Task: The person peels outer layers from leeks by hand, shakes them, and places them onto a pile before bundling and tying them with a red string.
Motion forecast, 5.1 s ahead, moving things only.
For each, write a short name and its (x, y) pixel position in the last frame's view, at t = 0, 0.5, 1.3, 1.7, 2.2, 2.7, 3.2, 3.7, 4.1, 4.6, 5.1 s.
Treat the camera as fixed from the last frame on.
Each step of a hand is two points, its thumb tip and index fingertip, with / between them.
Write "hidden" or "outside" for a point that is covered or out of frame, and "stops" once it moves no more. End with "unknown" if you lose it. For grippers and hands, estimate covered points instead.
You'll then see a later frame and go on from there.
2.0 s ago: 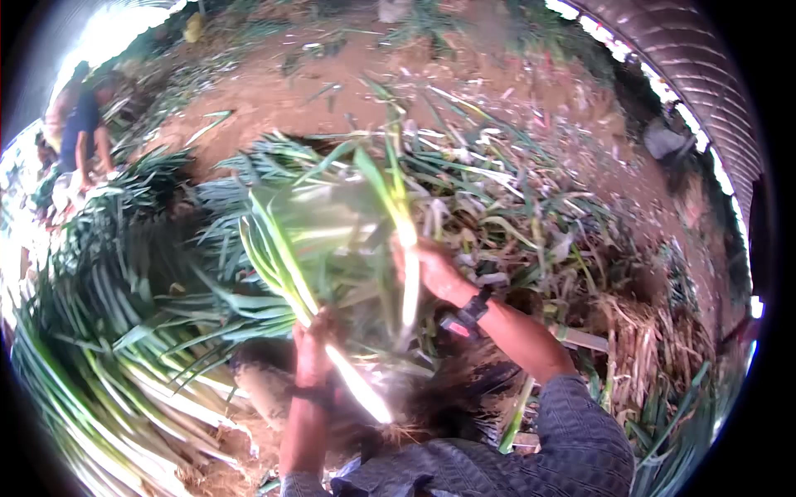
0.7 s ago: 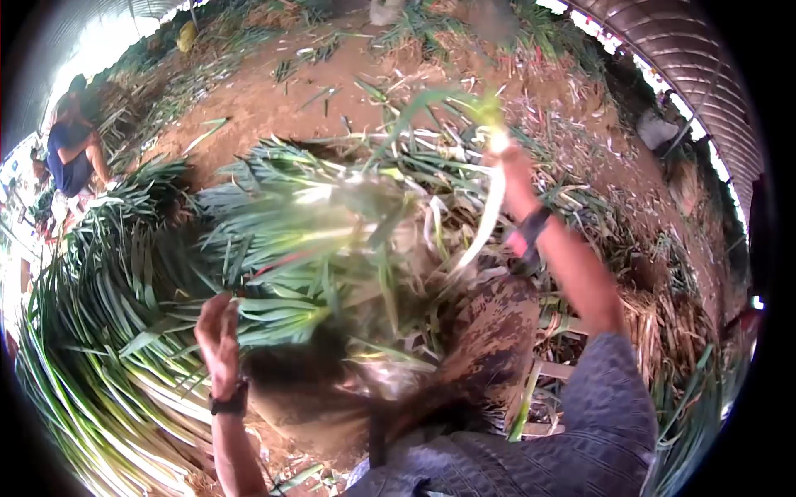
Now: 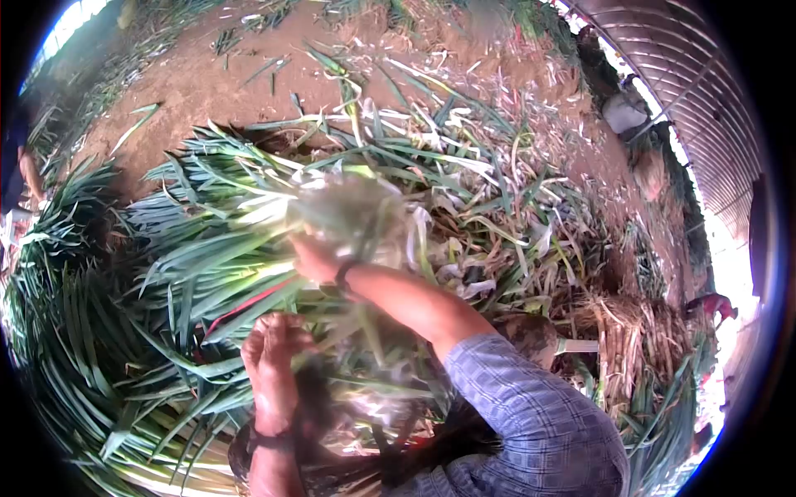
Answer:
long leek with white stalk: hidden (262, 252) (262, 292) (283, 338) (283, 386) (258, 442) (227, 441) (238, 440) (221, 407) (288, 395) (264, 354)
left hand: (274, 318)/(293, 323) (275, 313)/(292, 320) (353, 335)/(361, 329) (302, 335)/(316, 332) (263, 357)/(273, 360) (213, 404)/(250, 379) (169, 421)/(192, 354) (173, 377)/(213, 365) (202, 353)/(218, 329) (252, 355)/(279, 332) (176, 340)/(199, 323)
right hand: (299, 264)/(292, 238) (517, 253)/(521, 240) (358, 312)/(354, 300) (368, 344)/(360, 323) (376, 353)/(370, 334) (337, 395)/(334, 374) (314, 411)/(309, 400) (307, 398)/(312, 398) (292, 386)/(300, 379) (352, 343)/(344, 343) (456, 348)/(430, 367)

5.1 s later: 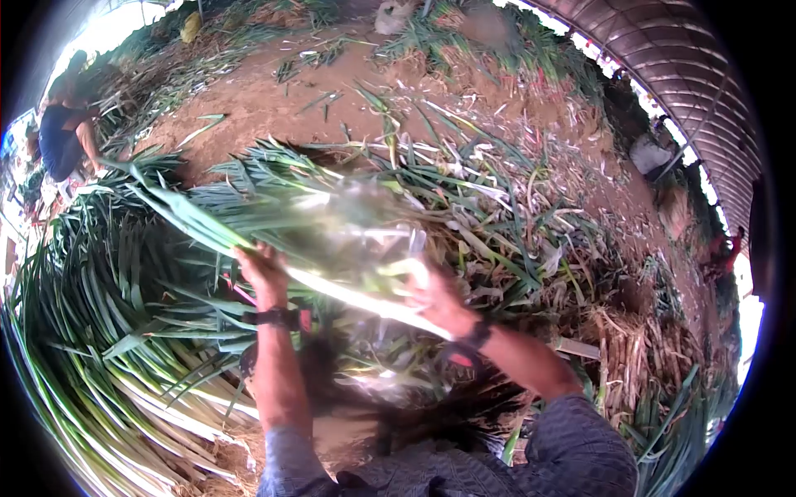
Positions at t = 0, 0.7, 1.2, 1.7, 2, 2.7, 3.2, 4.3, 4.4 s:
long leek with white stalk: (292, 272) (292, 259) (282, 320) (304, 308) (303, 317) (308, 329) (317, 342) (275, 316) (277, 312)
slender leek: hidden hidden (356, 286) (319, 294) (312, 311) (323, 326) (331, 338) (288, 316) (289, 314)
broad green leek leaf: hidden hidden hidden hidden hidden (293, 273) (470, 238) hidden hidden
left hand: (229, 250)/(251, 243) (244, 217)/(269, 216) (298, 313)/(301, 319) (327, 313)/(338, 315) (313, 314)/(333, 316) (335, 343)/(359, 343) (330, 340)/(343, 333) (316, 319)/(318, 321) (318, 318)/(320, 321)
right hand: (423, 247)/(406, 270) (409, 345)/(406, 339) (433, 317)/(428, 308) (355, 325)/(351, 314) (368, 355)/(365, 350) (300, 283)/(309, 284) (487, 258)/(485, 252) (387, 237)/(382, 223) (376, 236)/(372, 222)

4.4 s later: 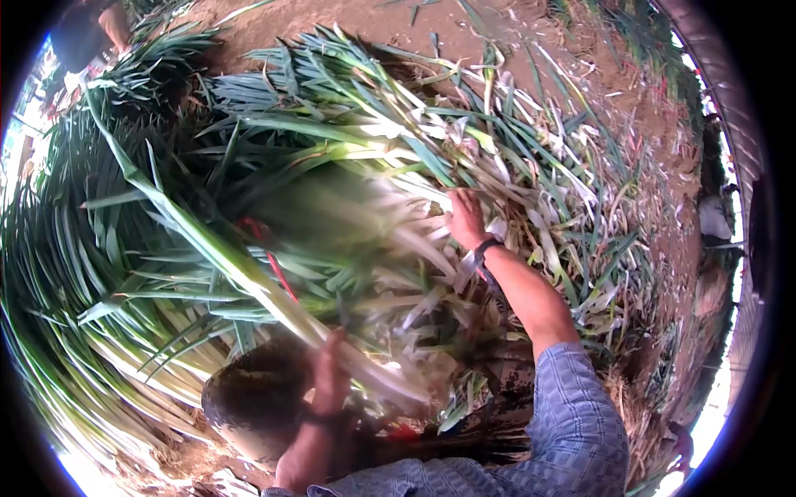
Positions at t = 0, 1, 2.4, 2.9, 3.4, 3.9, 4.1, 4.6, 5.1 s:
long leek with white stalk: (286, 311) (322, 343) (339, 338) (338, 351) (394, 415) (460, 315) (440, 393) outside (160, 381)
slender leek: (302, 317) (338, 345) hidden hidden hidden hidden hidden hidden hidden
leek with thick white stalk: (398, 178) (372, 336) (381, 322) (379, 324) (406, 380) (452, 269) (436, 340) (380, 411) (185, 282)
left hand: (340, 336)/(342, 332) (350, 358)/(365, 348) (363, 335)/(371, 327) (354, 365)/(380, 345) (440, 431)/(444, 417) (494, 336)/(477, 319) (455, 417)/(460, 381) outside (172, 382)/(196, 343)
right hand: (448, 210)/(448, 191) (404, 410)/(408, 391) (486, 495)/(496, 476) (431, 456)/(444, 431) (453, 496)/(477, 463) outside/(489, 463) (522, 432)/(511, 391) (410, 490)/(386, 432) outside

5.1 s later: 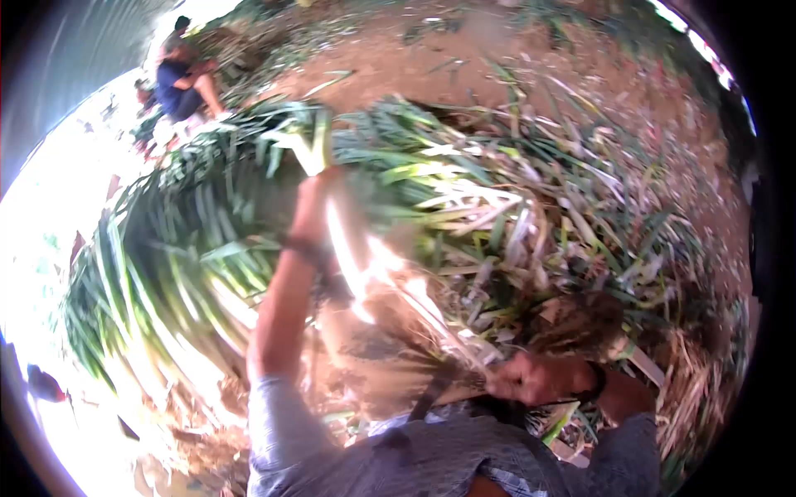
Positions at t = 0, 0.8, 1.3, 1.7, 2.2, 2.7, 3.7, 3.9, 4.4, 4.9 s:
long leek with white stalk: (320, 186) (112, 291) (136, 320) hidden hidden hidden hidden hidden hidden hidden
leek with thick white stalk: (328, 186) (117, 287) (140, 317) hidden hidden hidden hidden hidden hidden hidden
bunch of leafy leeks: hidden hidden hidden hidden (438, 214) (438, 214) (486, 215) (494, 227) (532, 208) (527, 128)
left hand: (335, 171)/(345, 172) (126, 296)/(114, 294) (163, 337)/(140, 338) (188, 289)/(169, 285) (464, 194)/(467, 195) (476, 230)/(479, 221) (471, 238)/(479, 237) (487, 256)/(503, 251) (536, 196)/(544, 198) (552, 118)/(541, 110)
right hand: (490, 393)/(487, 393) (492, 311)/(494, 306) (519, 266)/(517, 262) (639, 245)/(639, 230) (506, 215)/(501, 207) (479, 200)/(475, 186) (555, 234)/(545, 222) (571, 247)/(560, 236) (615, 264)/(604, 232) (560, 248)/(568, 215)

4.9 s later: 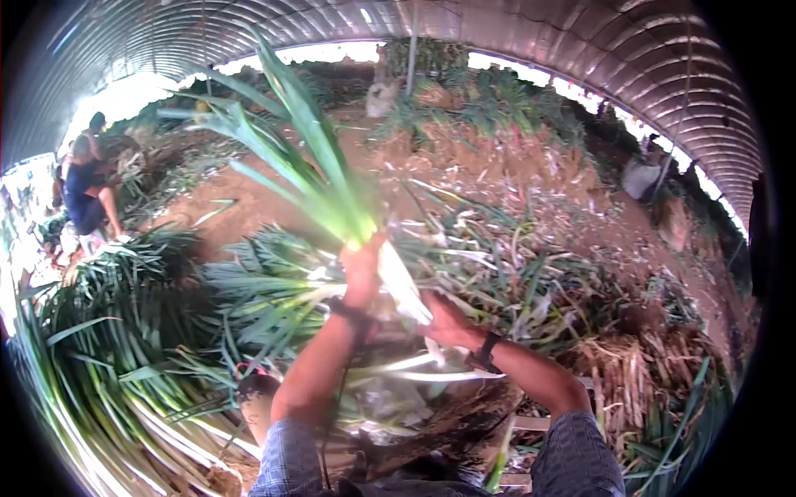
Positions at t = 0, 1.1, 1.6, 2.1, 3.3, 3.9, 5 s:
bunch of leafy leeks: (367, 242) (268, 270) (259, 286) (297, 287) (257, 306) (281, 294) (310, 302)
left hand: (381, 230)/(374, 226) (263, 250)/(255, 250) (242, 259)/(240, 262) (280, 268)/(281, 270) (233, 290)/(237, 295) (265, 277)/(268, 276) (318, 291)/(322, 292)
right hand: (416, 327)/(417, 300) (327, 320)/(333, 306) (388, 393)/(388, 391) (332, 348)/(330, 329) (476, 349)/(472, 342) (373, 309)/(363, 306) (373, 385)/(392, 391)

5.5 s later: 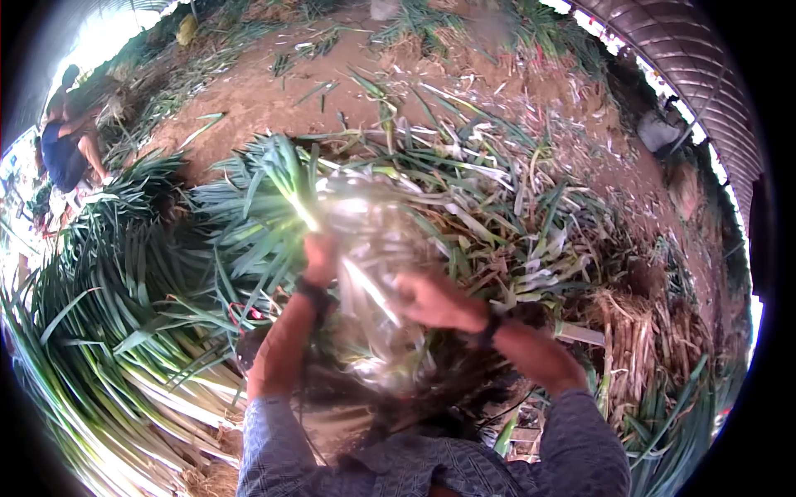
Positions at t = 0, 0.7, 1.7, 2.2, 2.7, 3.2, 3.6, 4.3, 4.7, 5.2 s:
bunch of leafy leeks: (323, 239) (382, 252) (80, 370) (123, 401) (122, 386) (111, 363) hidden hidden hidden hidden
pair of leeks with fanned leaves: hidden hidden hidden (319, 330) (347, 306) (353, 309) (355, 324) (357, 220) (239, 213) (256, 226)
left hand: (337, 233)/(334, 236) (401, 292)/(386, 269) (89, 363)/(87, 358) (141, 407)/(133, 415) (151, 403)/(125, 417) (140, 378)/(123, 374) (276, 261)/(285, 260) (393, 242)/(380, 223) (233, 191)/(236, 193) (249, 197)/(255, 202)
right hand: (393, 303)/(397, 289) (381, 264)/(377, 261) (255, 341)/(246, 297) (356, 334)/(355, 328) (401, 297)/(395, 297) (398, 303)/(392, 295) (397, 327)/(398, 322) (395, 227)/(390, 204) (518, 261)/(519, 240) (355, 280)/(351, 265)

